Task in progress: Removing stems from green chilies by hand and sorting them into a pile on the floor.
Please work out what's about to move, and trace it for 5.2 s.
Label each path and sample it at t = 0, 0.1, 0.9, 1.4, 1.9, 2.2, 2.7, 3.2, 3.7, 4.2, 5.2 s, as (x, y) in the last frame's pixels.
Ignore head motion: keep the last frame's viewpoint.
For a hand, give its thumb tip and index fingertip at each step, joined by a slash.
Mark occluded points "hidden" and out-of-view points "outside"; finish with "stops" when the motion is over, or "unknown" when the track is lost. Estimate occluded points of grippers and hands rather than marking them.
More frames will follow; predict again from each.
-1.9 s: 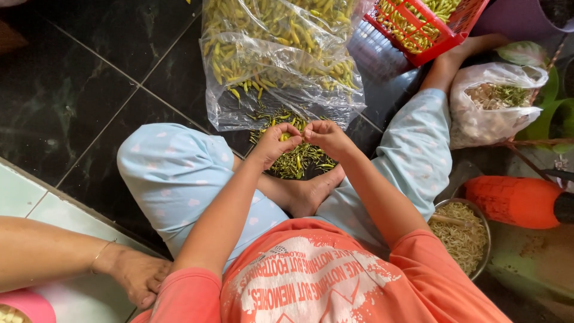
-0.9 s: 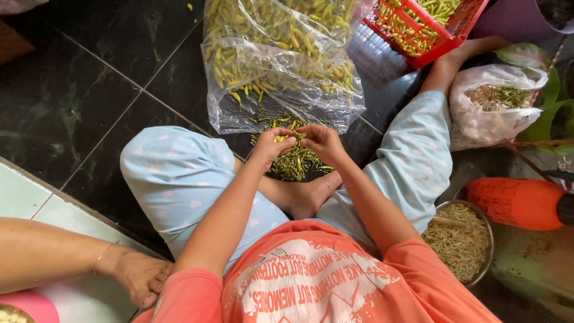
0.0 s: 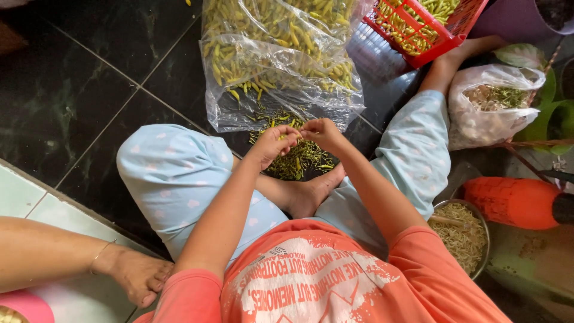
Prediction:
left hand: (295, 136)/(298, 134) (287, 127)/(293, 124) (282, 123)/(282, 126) (290, 131)/(288, 130) (293, 132)/(291, 131) (281, 127)/(281, 125) (279, 123)/(281, 123) (275, 122)/(287, 133) (272, 124)/(279, 130) (272, 123)/(279, 129) (286, 125)/(287, 126)
right hand: (299, 135)/(300, 134) (297, 135)/(296, 128) (312, 133)/(309, 126) (305, 145)/(308, 136) (298, 144)/(301, 144) (296, 163)/(300, 161) (304, 159)/(311, 153) (300, 134)/(299, 123) (303, 150)/(307, 144) (320, 143)/(322, 139) (306, 141)/(312, 138)

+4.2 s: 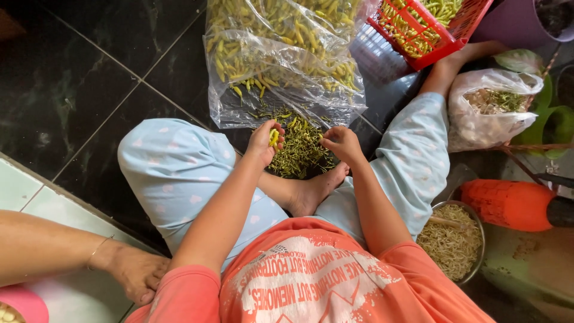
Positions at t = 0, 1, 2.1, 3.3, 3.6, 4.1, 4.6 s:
left hand: (273, 121)/(280, 126) (287, 123)/(288, 124) (296, 128)/(294, 127) (283, 123)/(280, 119) (291, 121)/(288, 120) (285, 120)/(285, 123) (277, 116)/(276, 119)
right hand: (320, 141)/(323, 138) (306, 139)/(313, 136) (297, 137)/(301, 130) (305, 128)/(305, 123) (295, 126)/(296, 123) (286, 131)/(290, 135) (297, 130)/(299, 139)

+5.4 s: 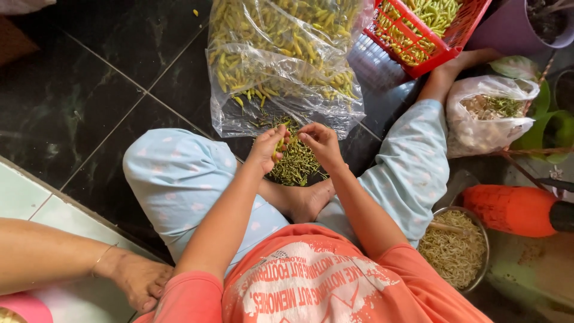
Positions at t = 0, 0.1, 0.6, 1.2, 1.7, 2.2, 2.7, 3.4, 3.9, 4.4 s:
handful of green chilies: (280, 144) (282, 147) (284, 150) (299, 151) (319, 152) hidden hidden hidden hidden hidden
left hand: (283, 124)/(287, 133) (293, 129)/(293, 137) (300, 151)/(298, 151) (315, 145)/(310, 149) (300, 140)/(304, 140) (238, 117)/(249, 121) (235, 117)/(246, 123) (222, 120)/(233, 121) (248, 127)/(258, 130) (277, 137)/(280, 139)
right hand: (297, 134)/(297, 132) (298, 132)/(298, 130) (300, 146)/(304, 154) (309, 139)/(299, 143) (325, 142)/(317, 139) (364, 72)/(344, 72) (298, 200)/(285, 175) (286, 149)/(285, 146) (268, 139)/(274, 137) (285, 137)/(286, 138)

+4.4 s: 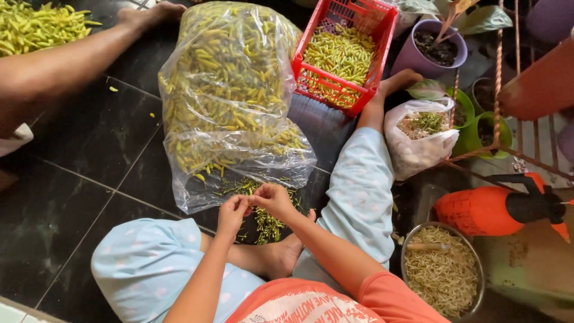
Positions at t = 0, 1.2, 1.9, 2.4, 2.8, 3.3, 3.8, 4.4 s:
handful of green chilies: (244, 202) (235, 209) (249, 205) (209, 200) (220, 207) (229, 205) (241, 207) (228, 205)
left hand: (247, 198)/(251, 199) (246, 200)/(243, 202) (258, 201)/(258, 202) (200, 189)/(209, 187) (213, 194)/(222, 196) (241, 203)/(238, 197) (249, 203)/(250, 202) (221, 190)/(233, 196)
right hand: (250, 198)/(252, 198) (249, 196)/(243, 195) (253, 198)/(256, 202) (275, 186)/(271, 180) (251, 209)/(254, 199) (252, 198)/(255, 195) (249, 201)/(248, 202) (254, 210)/(255, 205)

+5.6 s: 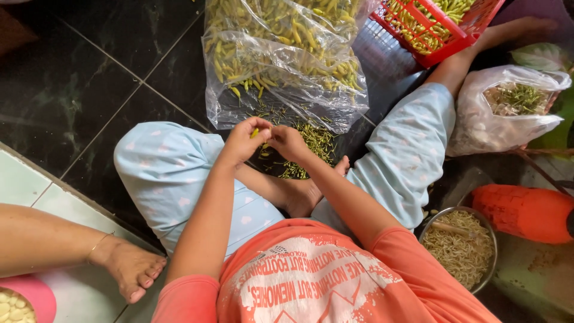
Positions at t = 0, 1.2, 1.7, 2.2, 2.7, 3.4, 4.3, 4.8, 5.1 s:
handful of green chilies: (256, 133) (260, 127) (252, 129) (272, 131) (267, 135) (264, 134) (273, 134) (258, 130) (262, 127)
left hand: (268, 132)/(271, 124) (278, 124)/(276, 122) (252, 111)/(254, 110) (288, 126)/(287, 128) (273, 122)/(274, 120) (266, 114)/(269, 118) (284, 124)/(284, 122) (260, 115)/(260, 116) (279, 119)/(275, 121)
right hand: (265, 142)/(270, 139) (280, 120)/(280, 123) (265, 152)/(269, 150) (284, 124)/(284, 134) (306, 133)/(299, 128) (292, 133)/(295, 130) (294, 122)/(296, 120) (276, 144)/(280, 145) (277, 124)/(279, 121)

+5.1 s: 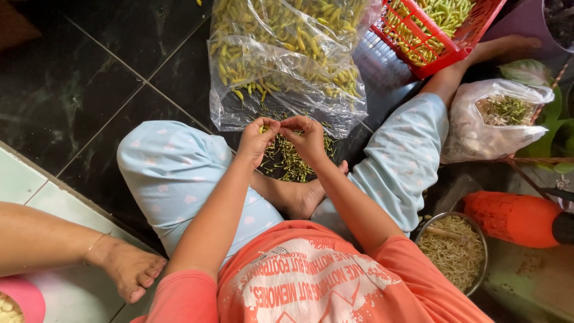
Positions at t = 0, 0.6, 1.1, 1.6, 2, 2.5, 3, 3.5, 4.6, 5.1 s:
handful of green chilies: (263, 130) (246, 128) (265, 130) (267, 132) (257, 131) (258, 134) (270, 135) (275, 147) hidden hidden
left hand: (280, 123)/(276, 125) (242, 108)/(246, 106) (277, 119)/(276, 122) (283, 129)/(281, 128) (259, 119)/(263, 116) (268, 124)/(265, 124) (281, 129)/(280, 132) (286, 135)/(286, 139) (305, 143)/(305, 142) (281, 124)/(289, 125)
right hand: (279, 127)/(281, 124) (263, 141)/(265, 135) (275, 121)/(279, 117) (287, 126)/(289, 135) (272, 145)/(278, 143) (273, 140)/(276, 143) (284, 127)/(280, 134) (291, 129)/(294, 134) (306, 146)/(304, 142) (513, 9)/(489, 6)

